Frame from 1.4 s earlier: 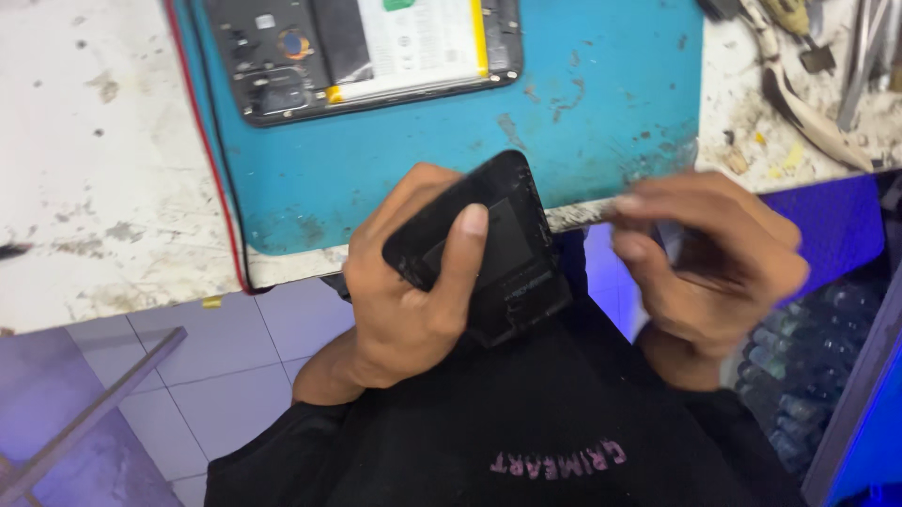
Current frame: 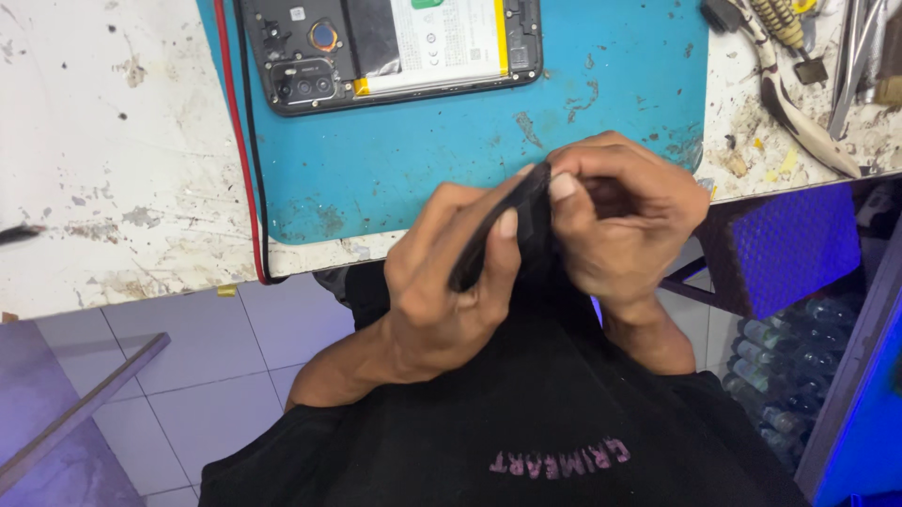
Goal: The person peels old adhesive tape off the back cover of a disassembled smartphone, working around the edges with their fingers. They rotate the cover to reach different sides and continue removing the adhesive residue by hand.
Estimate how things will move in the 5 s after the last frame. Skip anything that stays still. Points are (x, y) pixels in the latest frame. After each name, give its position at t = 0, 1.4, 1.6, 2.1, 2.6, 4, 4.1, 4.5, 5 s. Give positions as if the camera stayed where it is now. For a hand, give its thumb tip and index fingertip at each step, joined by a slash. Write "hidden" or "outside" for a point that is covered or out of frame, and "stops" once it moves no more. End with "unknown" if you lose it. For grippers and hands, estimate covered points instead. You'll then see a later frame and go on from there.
black smartphone back cover: (519, 246) (502, 255) (506, 260) (505, 258) (516, 262) (499, 251) (499, 250) (507, 250) (512, 245)
left hand: (510, 210)/(515, 172) (498, 213)/(498, 212) (499, 218)/(497, 218) (497, 219)/(493, 224) (510, 226)/(507, 216) (489, 204)/(479, 218) (488, 203)/(478, 217) (493, 195)/(483, 205) (517, 190)/(514, 177)
right hand: (555, 169)/(556, 159) (559, 232)/(575, 221) (550, 207)/(560, 220) (541, 197)/(559, 222) (545, 184)/(561, 193) (543, 220)/(551, 209) (542, 209)/(547, 206) (546, 197)/(558, 205) (559, 195)/(571, 216)

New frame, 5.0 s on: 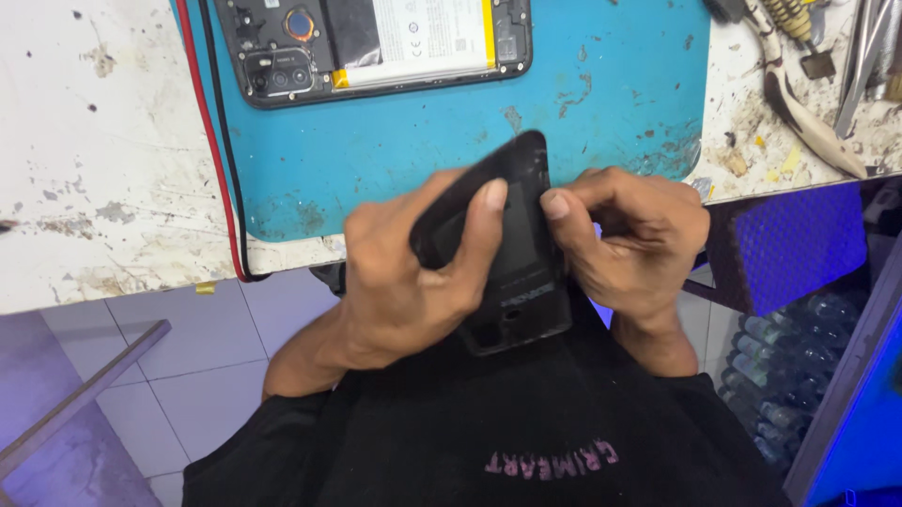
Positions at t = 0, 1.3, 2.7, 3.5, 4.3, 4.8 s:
black smartphone back cover: (502, 244) (514, 238) (483, 216) (464, 199) stops
left hand: (505, 188)/(502, 175) (511, 191)/(506, 197) (485, 159)/(483, 171) (457, 137)/(447, 168) (458, 142)/(453, 166) (450, 149)/(450, 170)
right hand: (553, 191)/(564, 214) (559, 157)/(567, 180) (550, 186)/(551, 192) (546, 201)/(553, 206) (550, 194)/(557, 204) (543, 192)/(555, 201)

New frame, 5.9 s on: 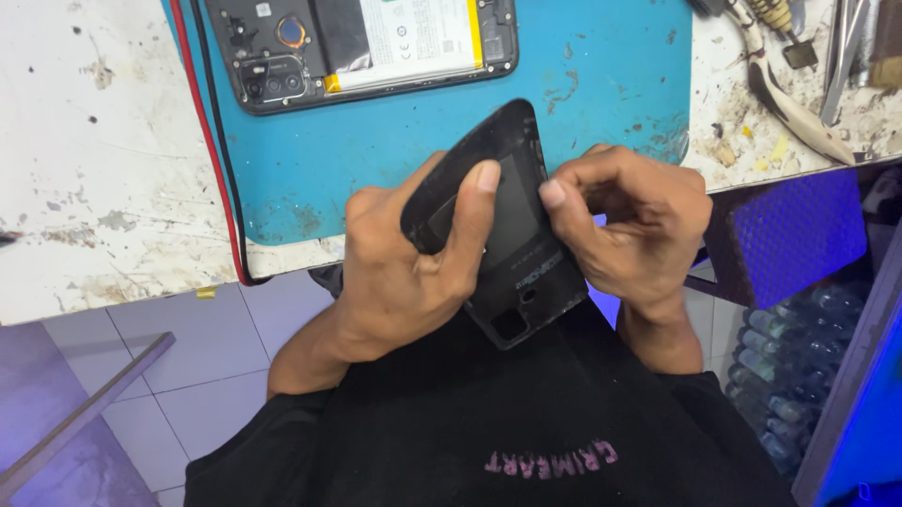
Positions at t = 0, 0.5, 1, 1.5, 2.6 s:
black smartphone back cover: (503, 227) (531, 237) (565, 255) (567, 260) (502, 256)
left hand: (490, 180)/(487, 187) (529, 187)/(518, 199) (567, 210)/(554, 210) (573, 214)/(555, 225) (499, 207)/(488, 234)
right hand: (544, 176)/(554, 177) (571, 159)/(582, 184) (611, 158)/(616, 200) (611, 168)/(625, 157) (699, 181)/(711, 168)

